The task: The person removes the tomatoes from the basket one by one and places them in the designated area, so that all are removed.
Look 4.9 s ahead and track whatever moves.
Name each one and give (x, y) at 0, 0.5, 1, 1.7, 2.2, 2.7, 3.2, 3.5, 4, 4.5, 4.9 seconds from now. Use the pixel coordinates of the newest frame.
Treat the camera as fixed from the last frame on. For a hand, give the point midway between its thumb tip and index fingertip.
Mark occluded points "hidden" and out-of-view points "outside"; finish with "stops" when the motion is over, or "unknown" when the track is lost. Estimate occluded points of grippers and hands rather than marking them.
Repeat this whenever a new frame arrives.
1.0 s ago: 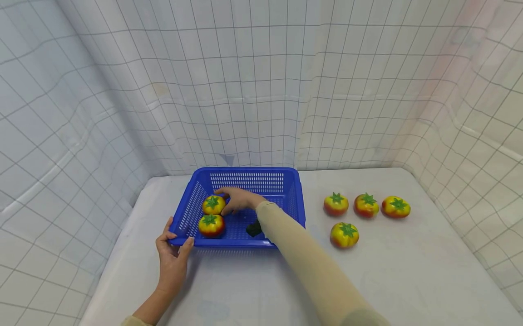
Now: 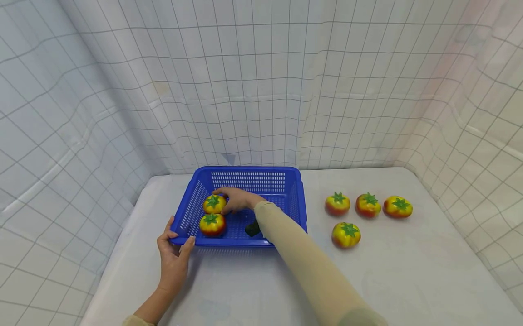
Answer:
yellow-red toy tomato: (215, 205) (215, 205) (219, 200) (230, 192) (242, 189) (257, 180) (273, 177) (285, 179) (300, 181) (314, 186) (324, 188)
right hand: (209, 204) (209, 204) (213, 200) (224, 193) (235, 189) (250, 180) (266, 176) (278, 179) (292, 181) (306, 185) (317, 188)

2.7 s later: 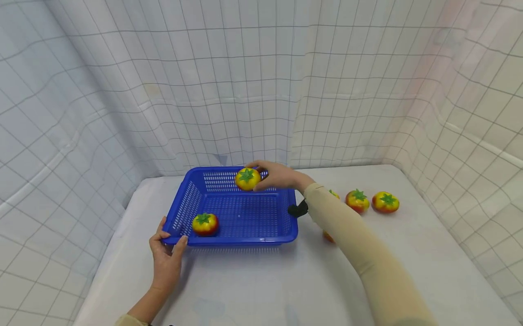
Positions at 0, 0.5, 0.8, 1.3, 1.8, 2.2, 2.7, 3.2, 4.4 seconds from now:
yellow-red toy tomato: (248, 179) (263, 175) (276, 177) (290, 179) (303, 183) (314, 186) (327, 190) (340, 197) (370, 223)
right hand: (242, 179) (257, 175) (269, 177) (283, 179) (296, 183) (307, 186) (320, 190) (334, 197) (365, 222)

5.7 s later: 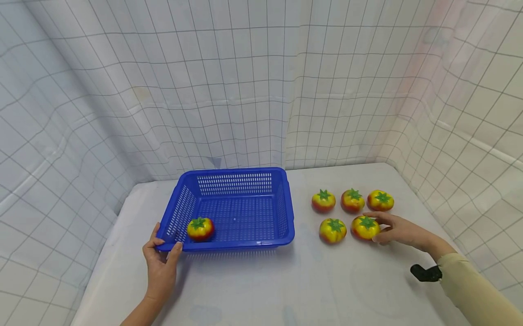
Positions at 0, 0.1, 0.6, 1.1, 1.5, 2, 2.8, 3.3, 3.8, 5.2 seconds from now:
right hand: (361, 227) (361, 227) (361, 227) (368, 226) (370, 218) (361, 206) (313, 191) (274, 190) (240, 198) (200, 216)

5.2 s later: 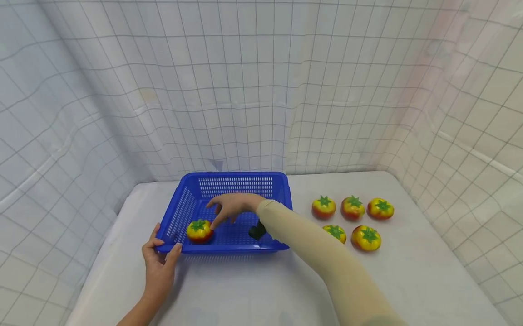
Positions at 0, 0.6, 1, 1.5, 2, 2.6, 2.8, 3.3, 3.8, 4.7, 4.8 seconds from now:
yellow-red toy tomato: (199, 231) (199, 231) (199, 230) (199, 230) (199, 230) (201, 227) (202, 225) (208, 214) (218, 205) (244, 196) (246, 197)
right hand: (201, 218) (197, 225) (192, 230) (192, 231) (193, 230) (195, 227) (196, 225) (202, 215) (211, 206) (236, 197) (240, 196)

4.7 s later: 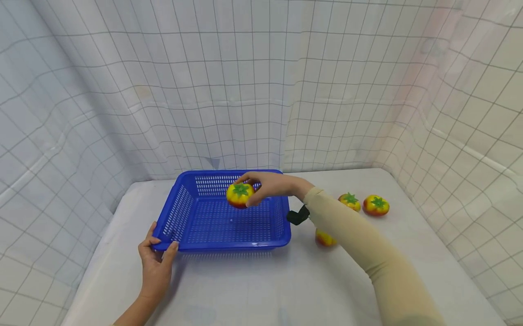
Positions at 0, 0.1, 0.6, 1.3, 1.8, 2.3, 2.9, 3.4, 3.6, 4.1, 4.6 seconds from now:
yellow-red toy tomato: (240, 195) (243, 195) (253, 195) (278, 194) (295, 196) (316, 198) (341, 202) (364, 207) (372, 210) (383, 216) (390, 221)
right hand: (233, 195) (236, 195) (247, 196) (270, 194) (288, 196) (308, 197) (333, 202) (357, 207) (363, 210) (376, 214) (383, 220)

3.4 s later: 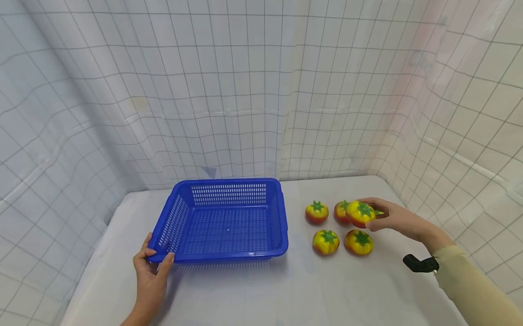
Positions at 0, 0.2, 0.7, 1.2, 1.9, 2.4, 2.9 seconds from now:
yellow-red toy tomato: (360, 214) (368, 217) (378, 222) (386, 228) (387, 235) stops
right hand: (353, 214) (359, 216) (372, 221) (379, 226) (379, 235) stops

